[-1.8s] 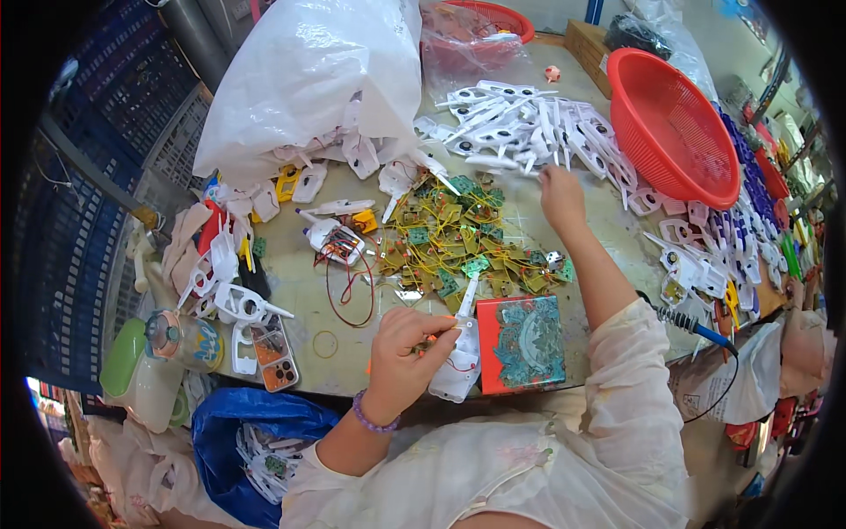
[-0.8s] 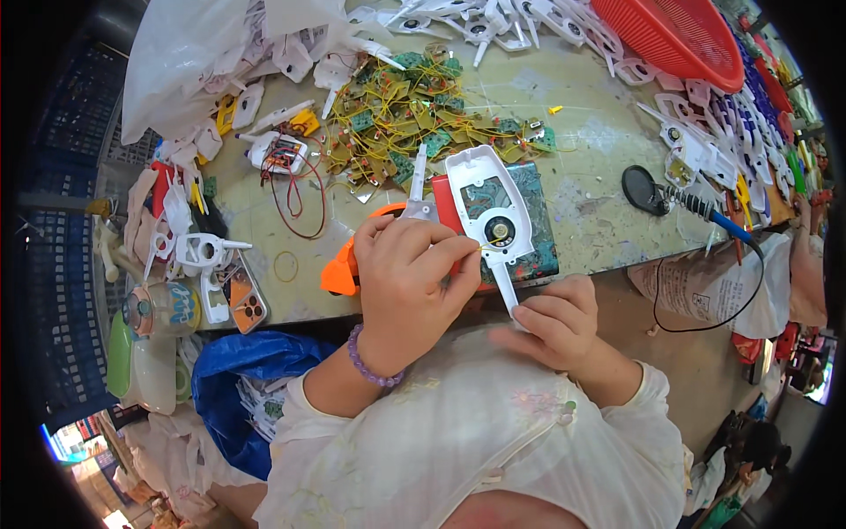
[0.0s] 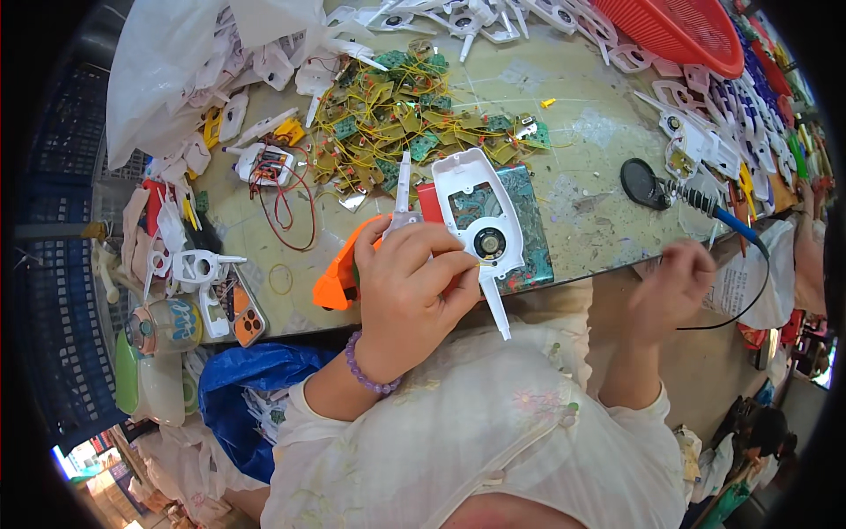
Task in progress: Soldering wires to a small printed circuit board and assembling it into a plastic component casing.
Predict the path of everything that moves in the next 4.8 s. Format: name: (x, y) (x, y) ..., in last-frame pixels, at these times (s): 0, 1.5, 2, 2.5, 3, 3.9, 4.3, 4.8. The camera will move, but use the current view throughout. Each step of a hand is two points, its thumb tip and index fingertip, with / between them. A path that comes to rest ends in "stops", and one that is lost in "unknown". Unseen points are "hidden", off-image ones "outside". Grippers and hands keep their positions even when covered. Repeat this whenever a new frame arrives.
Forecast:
blue and gray soldering iron: (703, 204) (591, 338) (581, 325) (578, 323) (570, 324) (636, 308) (639, 303) (615, 296)
right hand: (671, 246)/(683, 242) (650, 419)/(661, 358) (646, 404)/(651, 344) (646, 406)/(649, 345) (637, 406)/(641, 350) (706, 370)/(696, 327) (706, 364)/(693, 320) (681, 365)/(677, 318)

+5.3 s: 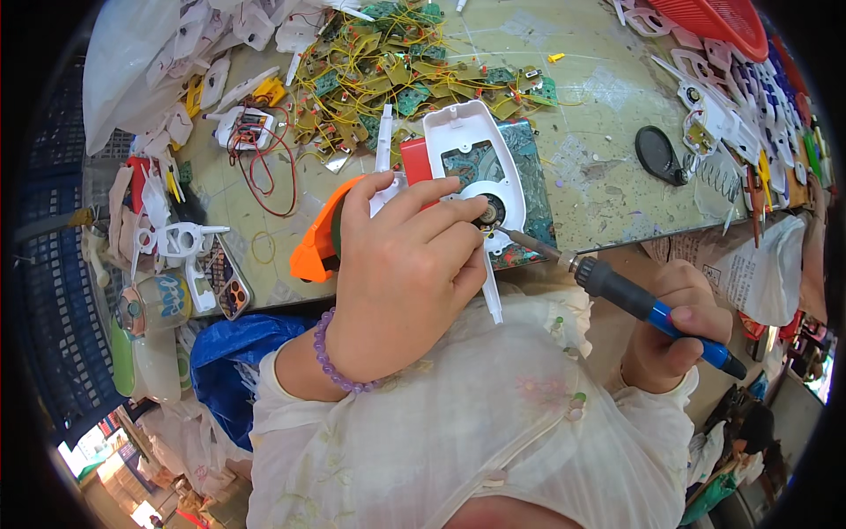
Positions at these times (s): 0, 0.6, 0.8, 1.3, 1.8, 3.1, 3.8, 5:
white plastic casing with speaker: (481, 190) (480, 191) (482, 191) (475, 189) (478, 187) (422, 215) (249, 349) hidden
white plastic back casing with wires: (386, 193) (386, 193) (386, 193) (386, 193) (386, 193) (418, 245) (258, 374) hidden
blue and gray soldering iron: (623, 292) (608, 310) (660, 304) (786, 283) (732, 195) stops
left hand: (468, 248)/(465, 243) (467, 247)/(465, 243) (472, 245)/(468, 242) (459, 243)/(461, 241) (468, 243)/(461, 236) (354, 245)/(357, 234) (270, 366)/(260, 326) (201, 121)/(189, 116)
right hand: (683, 363)/(680, 311) (651, 392)/(660, 330) (719, 370)/(711, 322) (806, 316)/(798, 299) (691, 217)/(701, 210) (386, 140)/(395, 113) (279, 302)/(250, 239) (589, 243)/(590, 234)

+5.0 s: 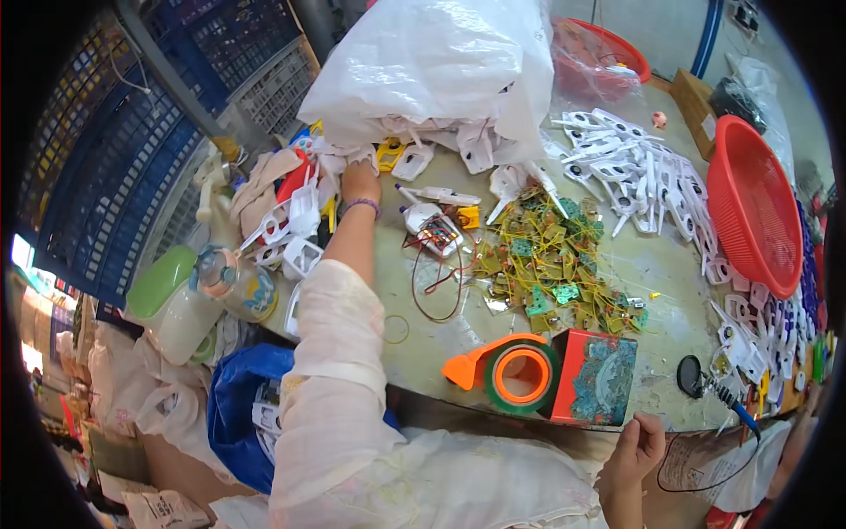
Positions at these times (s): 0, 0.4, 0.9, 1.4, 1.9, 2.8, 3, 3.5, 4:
white plastic back casing with wires: hidden (417, 215) (517, 366) (537, 376) (537, 376) (533, 364) (529, 364) (536, 363) (535, 352)
small green circuit board with yellow wires: hidden hidden hidden (652, 283) (617, 353) (587, 379) stops
left hand: (375, 174)/(367, 161) (394, 241)/(392, 219) (494, 418)/(507, 410) (521, 399)/(537, 384) (599, 330)/(610, 320) (522, 404)/(541, 400) (520, 411)/(539, 408) (545, 413)/(554, 402) (547, 394)/(556, 385)
right hand: (630, 425)/(634, 419) (637, 407)/(642, 401) (652, 304)/(653, 297) (655, 289)/(659, 288) (618, 377)/(631, 365) (547, 437)/(549, 430) (542, 431)/(547, 424) (559, 416)/(571, 409) (581, 402)/(595, 386)

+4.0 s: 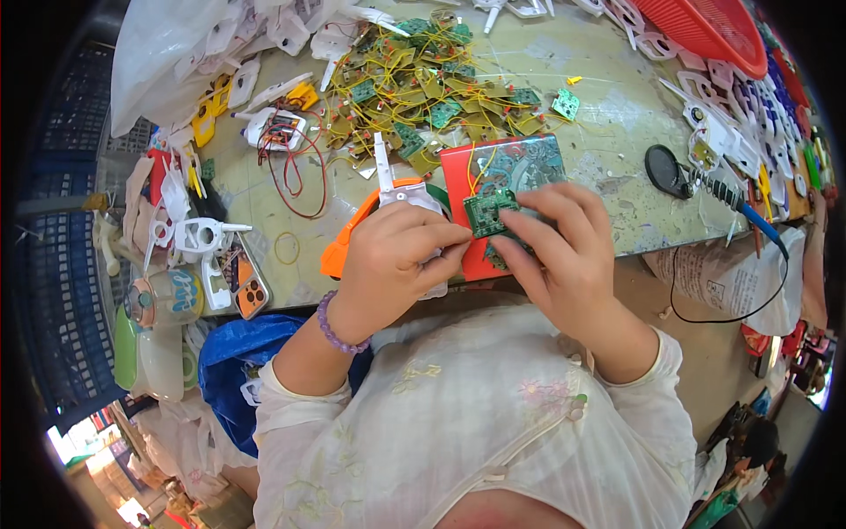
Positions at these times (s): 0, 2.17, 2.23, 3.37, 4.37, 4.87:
blue and gray soldering iron: (727, 196) (606, 289) (606, 288) (611, 296) (494, 164) (494, 163)
white plastic back casing with wires: (407, 205) (401, 206) (401, 206) (401, 206) (413, 218) (423, 219)
left hand: (457, 250)/(460, 235) (468, 251)/(473, 237) (466, 249)/(472, 237) (465, 249)/(470, 238) (456, 280)/(463, 261) (463, 269)/(468, 255)
right hand: (508, 246)/(512, 220) (648, 349)/(637, 313) (647, 350)/(637, 312) (643, 364)/(642, 324) (508, 216)/(494, 190) (507, 216)/(493, 189)

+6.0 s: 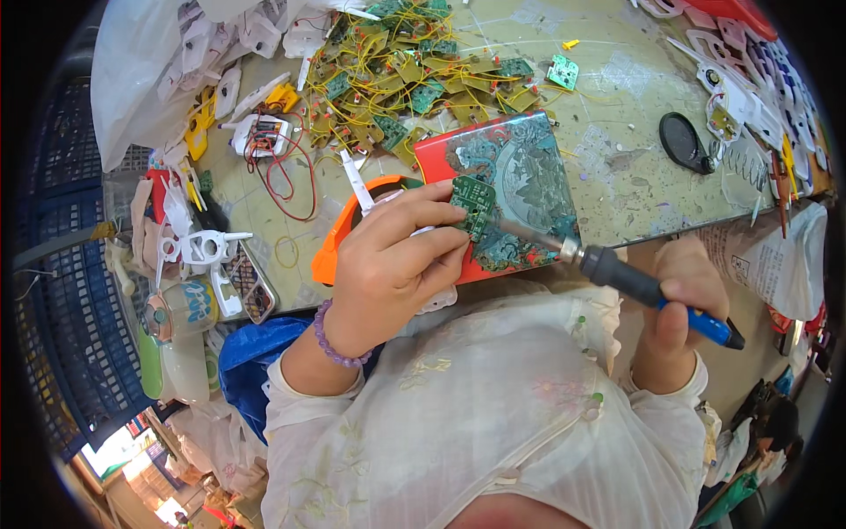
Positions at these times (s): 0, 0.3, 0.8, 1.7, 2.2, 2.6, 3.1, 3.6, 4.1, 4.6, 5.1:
blue and gray soldering iron: (624, 278) (607, 288) (599, 287) (625, 303) (812, 283) (760, 176) stops
small green circuit board with yellow wires: (471, 206) (471, 206) (472, 205) (473, 205) (459, 207) (477, 199) (468, 209) (466, 198) (415, 208) (391, 213) (397, 231)
white plastic casing with speaker: hidden hidden hidden hidden hidden hidden hidden hidden outside outside (498, 180)
left hand: (455, 248)/(455, 236) (451, 245)/(456, 236) (457, 246)/(455, 237) (460, 244)/(461, 236) (444, 243)/(446, 238) (463, 240)/(461, 232) (447, 250)/(451, 233) (464, 235)/(446, 188) (440, 235)/(402, 171) (411, 246)/(373, 174) (414, 259)/(386, 195)
right hand: (658, 314)/(667, 285) (643, 320)/(650, 298) (635, 319)/(642, 297) (658, 355)/(666, 323) unknown

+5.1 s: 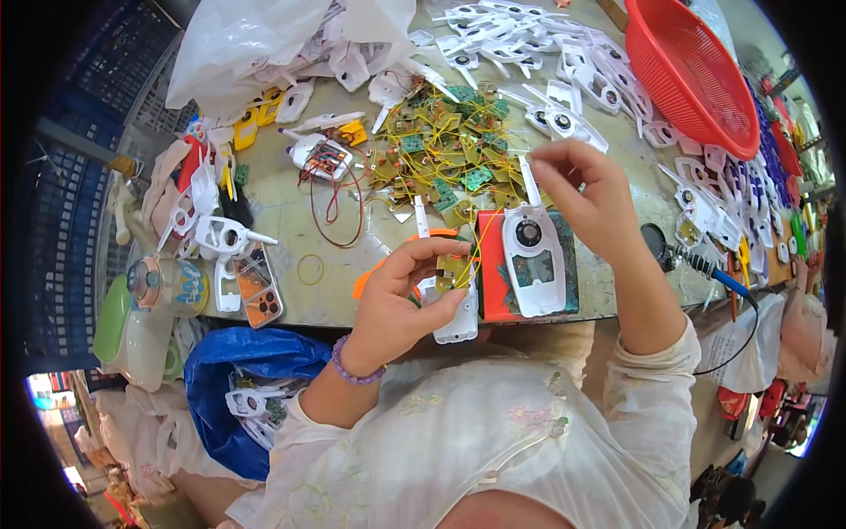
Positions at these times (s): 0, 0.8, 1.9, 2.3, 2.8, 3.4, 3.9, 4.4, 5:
blue and gray soldering iron: (702, 264) (702, 264) (702, 264) (709, 269) (658, 349) (622, 322) (618, 320) (621, 330) (653, 332)
left hand: (460, 296)/(454, 242) (476, 247)/(480, 232) (519, 286)/(525, 276) (518, 282)/(519, 279) (516, 279)/(518, 278) stops
right hand: (534, 175)/(533, 147) (518, 256)/(536, 237) (693, 293)/(703, 290) (736, 274)/(733, 271) (693, 399)/(686, 381) (642, 385)/(650, 363) (641, 386)/(647, 362) (646, 399)/(650, 375) (679, 389)/(681, 369)

